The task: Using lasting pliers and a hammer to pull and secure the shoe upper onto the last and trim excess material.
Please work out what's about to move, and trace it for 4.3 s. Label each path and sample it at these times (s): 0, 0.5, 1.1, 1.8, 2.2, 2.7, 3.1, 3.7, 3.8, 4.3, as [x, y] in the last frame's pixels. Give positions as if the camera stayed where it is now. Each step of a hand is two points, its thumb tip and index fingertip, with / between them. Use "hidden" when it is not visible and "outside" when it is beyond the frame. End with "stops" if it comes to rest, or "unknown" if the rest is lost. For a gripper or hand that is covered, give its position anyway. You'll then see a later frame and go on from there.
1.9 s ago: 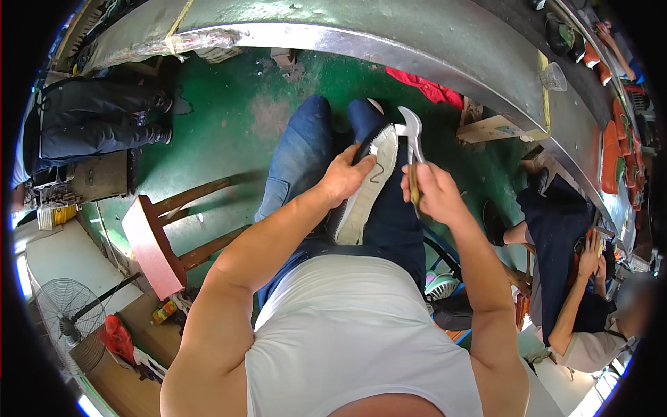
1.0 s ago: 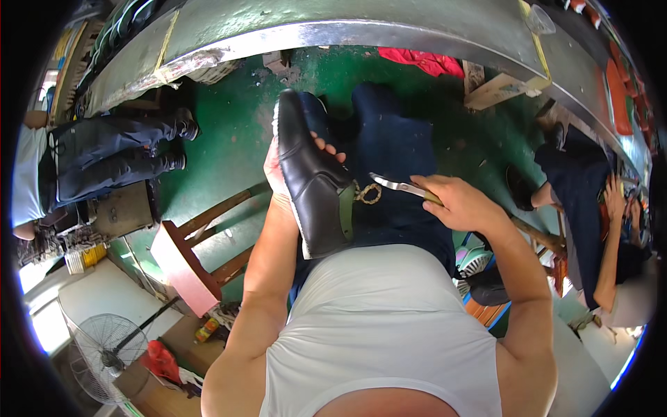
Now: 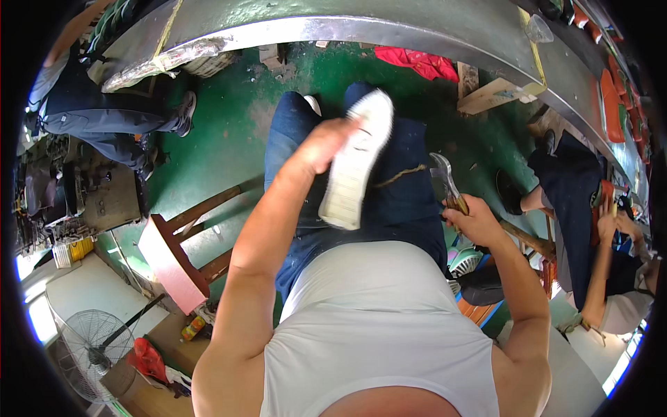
metal lasting pliers: [449, 186] [393, 194] [379, 177] [376, 151] [377, 194] [405, 201] [405, 211] stops
black shoe on green last: [356, 160] [372, 165] [356, 153] [365, 154] [363, 157] [327, 59] [336, 38] [372, 20] [392, 20] outside
left hand: [361, 133]/[355, 126] [354, 182]/[347, 174] [333, 154]/[346, 147] [370, 171]/[344, 147] [366, 201]/[337, 159] [280, 78]/[341, 66] [297, 46]/[366, 38] outside/[413, 20] outside/[424, 15] outside
right hand: [448, 216]/[445, 212] [412, 213]/[405, 186] [383, 193]/[388, 183] [388, 172]/[402, 172] [389, 203]/[399, 200] [413, 214]/[422, 206] [386, 153]/[415, 85] [368, 113]/[426, 39] [371, 104]/[429, 43] outside

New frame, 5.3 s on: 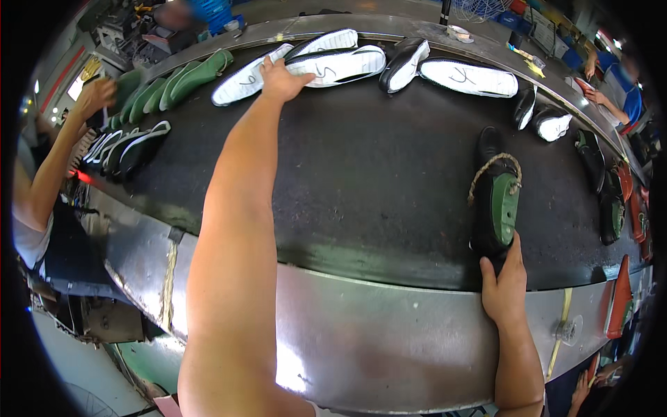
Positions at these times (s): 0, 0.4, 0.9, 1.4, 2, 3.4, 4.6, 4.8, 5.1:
black shoe on green last: [496, 198] [500, 183] [537, 195] [554, 256] outside stops
black shoe on green last: [336, 68] [339, 65] [350, 76] [234, 300] [289, 379] outside outside outside outside
black shoe on green last: [323, 44] [335, 43] [347, 51] [218, 278] outside outside stops
left hand: [317, 76]/[283, 59] [313, 68]/[285, 58] [329, 80]/[312, 83] [191, 319]/[194, 298] [337, 353]/[319, 288] outside/[356, 408] [361, 416]/[359, 400] outside/[365, 402] outside/[355, 409]
right hand: [490, 262]/[517, 229] [484, 264]/[520, 227] [480, 251]/[511, 229] [466, 240]/[512, 216] outside outside outside outside/[411, 410] outside

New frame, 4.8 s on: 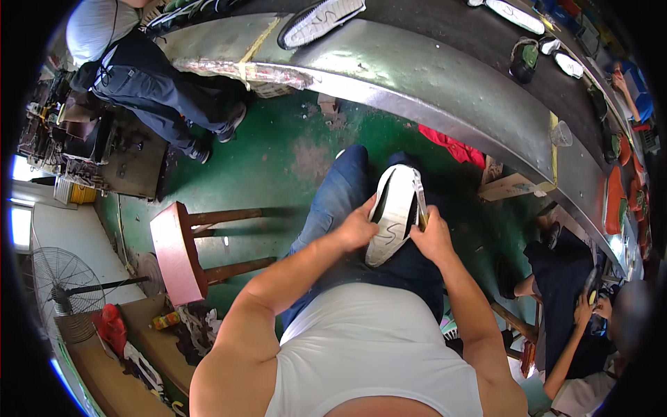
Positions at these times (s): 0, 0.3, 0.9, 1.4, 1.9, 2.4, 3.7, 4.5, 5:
metal lasting pliers: [421, 202] [431, 227] [410, 236] [420, 206] [412, 191] [447, 230] [407, 210] [411, 224] [406, 260]
black shoe on green last: [393, 215] [398, 210] [397, 207] [394, 206] [391, 209] [392, 180] [390, 212] [385, 213] [398, 217]
left hand: [376, 223]/[382, 193] [384, 241]/[371, 200] [371, 203]/[371, 197] [388, 213]/[393, 187] [382, 230]/[373, 201] [387, 201]/[392, 151] [385, 211]/[374, 189] [384, 209]/[367, 188] [387, 235]/[376, 203]
right hand: [411, 224]/[426, 212] [434, 243]/[435, 228] [421, 249]/[424, 238] [426, 228]/[433, 228] [415, 207]/[424, 209] [434, 249]/[435, 241] [416, 228]/[422, 212] [417, 245]/[424, 249] [413, 273]/[425, 270]

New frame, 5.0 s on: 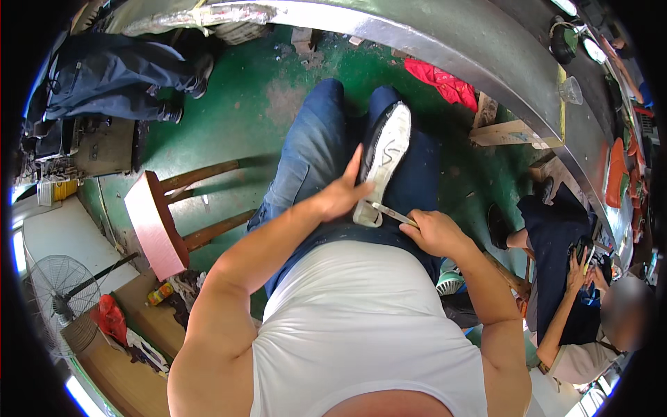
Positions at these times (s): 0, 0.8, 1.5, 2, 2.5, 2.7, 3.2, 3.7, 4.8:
metal lasting pliers: [393, 214] [416, 181] [413, 177] [414, 171] [409, 135] [412, 140] [428, 140] [442, 157] [389, 162]
black shoe on green last: [382, 164] [376, 104] outside outside stops
black shoe on green last: outside outside outside outside [356, 188] [363, 190] [360, 190] [364, 161] [344, 161]
left hand: [370, 185]/[357, 148] [351, 100]/[352, 91] outside outside [386, 172]/[379, 150] [386, 165]/[383, 153] [398, 160]/[388, 155] [395, 124]/[393, 105] [346, 126]/[344, 103]
right hand: [401, 228]/[414, 224] [422, 189]/[409, 199] [421, 182]/[405, 194] [417, 180]/[406, 186] [397, 179]/[418, 147] [415, 176]/[420, 151] [418, 169]/[422, 153] [430, 183]/[430, 170] [398, 191]/[403, 186]

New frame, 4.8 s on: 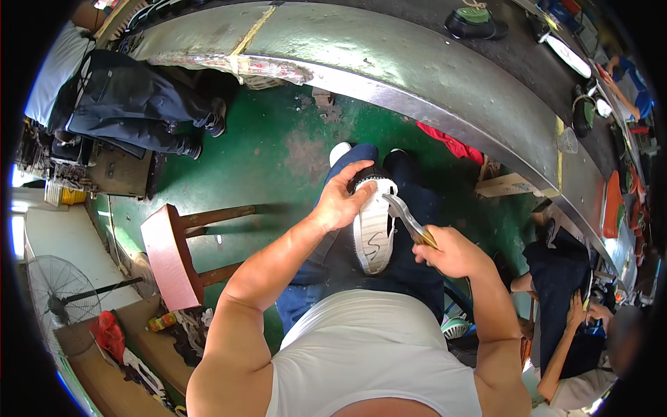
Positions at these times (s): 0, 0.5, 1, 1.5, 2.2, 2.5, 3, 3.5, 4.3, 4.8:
metal lasting pliers: [411, 222] [411, 193] [444, 215] [410, 238] [427, 215] [424, 202] [445, 238] [440, 243] [423, 235] [418, 230]
black shoe on green last: [373, 221] [374, 218] [402, 218] [402, 221] [398, 213] [399, 215] [404, 209] [395, 230] [400, 228] [395, 221]
left hand: [375, 188]/[373, 167] [363, 208]/[358, 178] [386, 237]/[385, 200] [377, 209]/[383, 203] [392, 219]/[400, 192] [381, 228]/[368, 206] [372, 241]/[371, 190] [403, 221]/[394, 188] [390, 216]/[383, 220] [395, 221]/[379, 197]
right hand: [417, 248]/[421, 243] [389, 224]/[408, 213] [434, 236]/[439, 233] [419, 251]/[426, 243] [430, 234]/[435, 235] [427, 216]/[432, 216] [436, 259]/[435, 250] [437, 265]/[438, 256] [423, 254]/[423, 253] [418, 246]/[420, 251]

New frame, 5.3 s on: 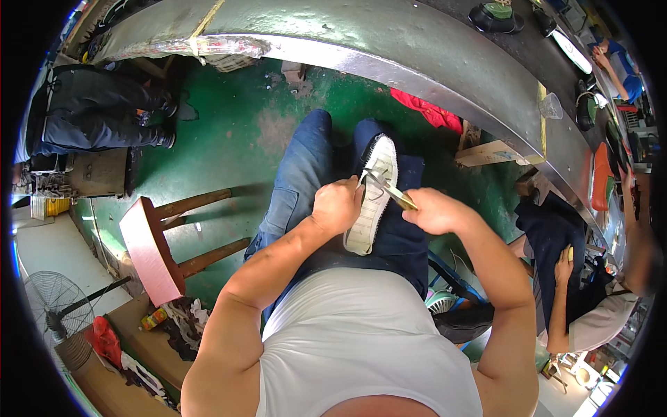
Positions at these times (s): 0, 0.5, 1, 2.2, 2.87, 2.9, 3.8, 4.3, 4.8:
metal lasting pliers: [394, 193] [377, 196] [411, 180] [391, 236] [394, 259] [398, 257] [411, 212] [401, 252] [401, 252]
black shoe on green last: [371, 194] [364, 193] [370, 196] [376, 198] [374, 198] [375, 198] [358, 187] [386, 97] [395, 104]
left hand: [362, 190]/[355, 179] [359, 168]/[361, 160] [382, 175]/[365, 160] [378, 208]/[360, 168] [366, 218]/[345, 175] [365, 227]/[345, 181] [366, 165]/[357, 158] [352, 80]/[406, 92] [363, 88]/[411, 99]
right hand: [404, 213]/[411, 212] [377, 218]/[382, 216] [408, 196]/[406, 204] [403, 254]/[407, 246] [410, 268]/[415, 262] [412, 268]/[418, 263] [412, 226]/[412, 235] [429, 192]/[432, 176] [481, 93]/[465, 100]

